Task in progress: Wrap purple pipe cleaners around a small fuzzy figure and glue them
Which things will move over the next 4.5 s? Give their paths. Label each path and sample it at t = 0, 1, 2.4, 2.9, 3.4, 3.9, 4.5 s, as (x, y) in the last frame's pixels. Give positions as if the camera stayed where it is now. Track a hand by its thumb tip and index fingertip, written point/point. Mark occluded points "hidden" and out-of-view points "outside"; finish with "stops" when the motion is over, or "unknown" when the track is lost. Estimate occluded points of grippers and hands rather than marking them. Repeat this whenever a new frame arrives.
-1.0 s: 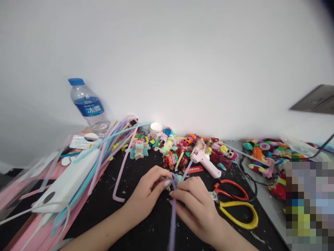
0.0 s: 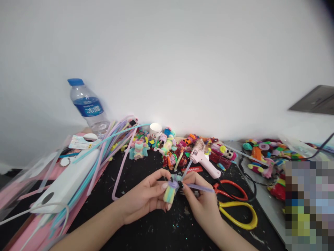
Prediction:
pink hot glue gun: (202, 158) (202, 158) (202, 158) (199, 156) (208, 152) (197, 177) (198, 175)
small pastel striped fuzzy figure: (170, 194) (170, 189) (172, 189) (166, 178) (165, 177) (164, 175) (164, 173)
purple pipe cleaner: (192, 186) (192, 185) (189, 201) (159, 177) (148, 172) stops
left hand: (169, 184)/(171, 181) (172, 185)/(171, 178) (172, 187)/(171, 184) (166, 175)/(163, 168) (163, 172)/(161, 166) (163, 169)/(160, 165) (162, 169)/(160, 164)
right hand: (183, 182)/(183, 191) (182, 182)/(181, 190) (181, 194)/(176, 199) (200, 166)/(202, 153) (206, 161)/(206, 154) (190, 182)/(191, 188) (192, 180)/(191, 180)

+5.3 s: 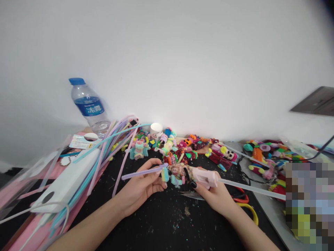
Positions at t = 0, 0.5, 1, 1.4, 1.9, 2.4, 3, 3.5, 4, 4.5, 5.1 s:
pink hot glue gun: (200, 176) (198, 158) stops
small pastel striped fuzzy figure: (165, 174) (164, 173) (167, 183) (168, 183) (170, 186) stops
purple pipe cleaner: (145, 172) (147, 175) (165, 203) (186, 188) (189, 184) (188, 184) (186, 185) (187, 186) (187, 186) (186, 191) (186, 193)
left hand: (162, 171)/(160, 164) (162, 170)/(161, 164) (167, 180)/(171, 177) (168, 179)/(169, 176) (170, 178)/(170, 178) (171, 179)/(170, 176) (174, 185)/(171, 178) (175, 186)/(174, 180) (174, 182)/(173, 177) (173, 182)/(172, 180) (171, 183)/(173, 177)
right hand: (193, 181)/(192, 183) (200, 167)/(200, 155) (175, 204)/(166, 191) (183, 187)/(182, 190) (186, 183)/(183, 186) (183, 182)/(183, 191) (181, 185)/(180, 193) (181, 184)/(181, 193) (181, 184)/(181, 193) (181, 190)/(181, 196) (183, 190)/(182, 195)

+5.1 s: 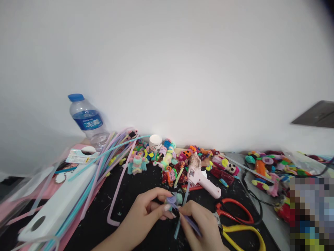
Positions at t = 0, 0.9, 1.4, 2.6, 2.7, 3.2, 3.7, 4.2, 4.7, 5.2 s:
pink hot glue gun: (198, 176) (197, 175) (203, 173) (193, 200) (193, 200) (197, 190) (195, 176) (198, 178) stops
small pastel striped fuzzy figure: (170, 207) (162, 195) (162, 192) (161, 191) (161, 191) (159, 188) (162, 194) (169, 203) (168, 208) (169, 213)
purple pipe cleaner: (185, 217) (166, 201) (156, 194) (155, 189) (155, 189) (153, 187) (168, 205) (178, 210) (174, 205) (173, 205)
left hand: (170, 205)/(172, 198) (163, 189)/(163, 185) (160, 186)/(160, 182) (160, 185)/(159, 180) (159, 185)/(160, 180) (158, 183)/(157, 177) (163, 188)/(163, 185) (170, 202)/(170, 194) (172, 209)/(169, 197) (174, 211)/(171, 202)
right hand: (182, 213)/(181, 220) (200, 185)/(201, 171) (203, 183)/(203, 171) (189, 206)/(191, 207) (189, 207)/(190, 206) (195, 195)/(192, 188) (198, 193)/(197, 171) (185, 215)/(176, 210) (185, 209)/(181, 213) (184, 209)/(179, 214)

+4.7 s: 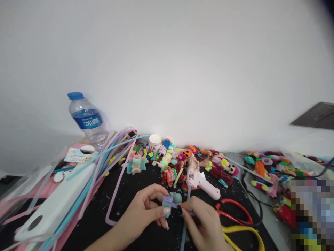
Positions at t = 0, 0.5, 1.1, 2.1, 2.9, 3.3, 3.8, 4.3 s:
pink hot glue gun: (197, 178) (197, 178) (197, 178) (197, 178) (197, 178) (197, 178) (195, 177) (204, 185)
small pastel striped fuzzy figure: (167, 208) (169, 213) (167, 208) (169, 212) (169, 209) (166, 203) (165, 196) (161, 191)
purple pipe cleaner: (173, 205) (173, 206) (173, 206) (173, 204) (175, 206) (176, 212) (163, 201) (156, 189)
left hand: (171, 209)/(168, 197) (173, 211)/(171, 202) (176, 221)/(171, 203) (174, 212)/(174, 203) (170, 207)/(174, 203) (167, 201)/(171, 198) (163, 191)/(164, 187) (157, 186)/(159, 180)
right hand: (184, 209)/(180, 214) (183, 209)/(179, 215) (181, 211)/(179, 218) (179, 209)/(179, 220) (180, 210)/(180, 223) (181, 223)/(178, 225) (202, 186)/(202, 170) (197, 189)/(194, 183)

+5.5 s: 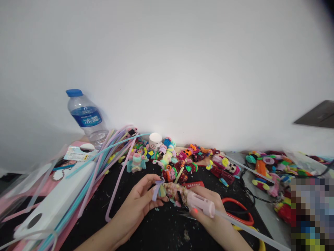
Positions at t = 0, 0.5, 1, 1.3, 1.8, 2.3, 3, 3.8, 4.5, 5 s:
pink hot glue gun: (193, 199) (193, 201) (194, 198) (195, 198) (195, 198) (198, 176) stops
small pastel striped fuzzy figure: (162, 190) (162, 191) (162, 190) (162, 190) (162, 191) (161, 188) (168, 207) (168, 206) (167, 205) (169, 206)
purple pipe cleaner: (156, 190) (156, 190) (154, 189) (153, 189) (151, 189) (152, 188) (172, 211) (172, 199) stops
left hand: (159, 185)/(160, 181) (160, 186)/(160, 181) (160, 188)/(160, 179) (160, 188)/(159, 180) (160, 188)/(159, 180) (159, 186)/(158, 177) (169, 203)/(173, 203) (168, 201)/(171, 196) (172, 208)/(170, 198) (172, 209)/(171, 196)
right hand: (187, 203)/(190, 205) (188, 205)/(191, 207) (189, 203)/(196, 209) (190, 203)/(196, 208) (189, 203)/(194, 207) (200, 184)/(199, 170) (177, 226)/(171, 220) (184, 202)/(177, 204) (183, 204)/(177, 209) (183, 202)/(181, 210)

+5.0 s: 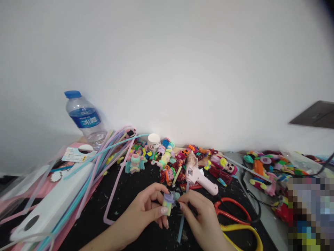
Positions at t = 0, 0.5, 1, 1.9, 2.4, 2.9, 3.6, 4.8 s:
pink hot glue gun: (196, 175) (196, 175) (196, 175) (196, 175) (194, 174) (202, 195) (192, 203) (190, 204)
small pastel striped fuzzy figure: (167, 206) (168, 207) (167, 208) (164, 203) (161, 194) (160, 191) stops
purple pipe cleaner: (170, 198) (170, 199) (169, 201) (170, 208) (160, 192) (156, 188) stops
left hand: (170, 208)/(169, 196) (171, 208)/(168, 198) (170, 206)/(169, 200) (167, 201)/(167, 198) (161, 190)/(160, 183) (159, 187)/(158, 180) stops
right hand: (181, 202)/(179, 210) (181, 203)/(179, 212) (180, 205)/(177, 211) (178, 219)/(173, 211) (200, 184)/(199, 169) (194, 194)/(191, 187) (187, 206)/(187, 203) (185, 208)/(186, 203)

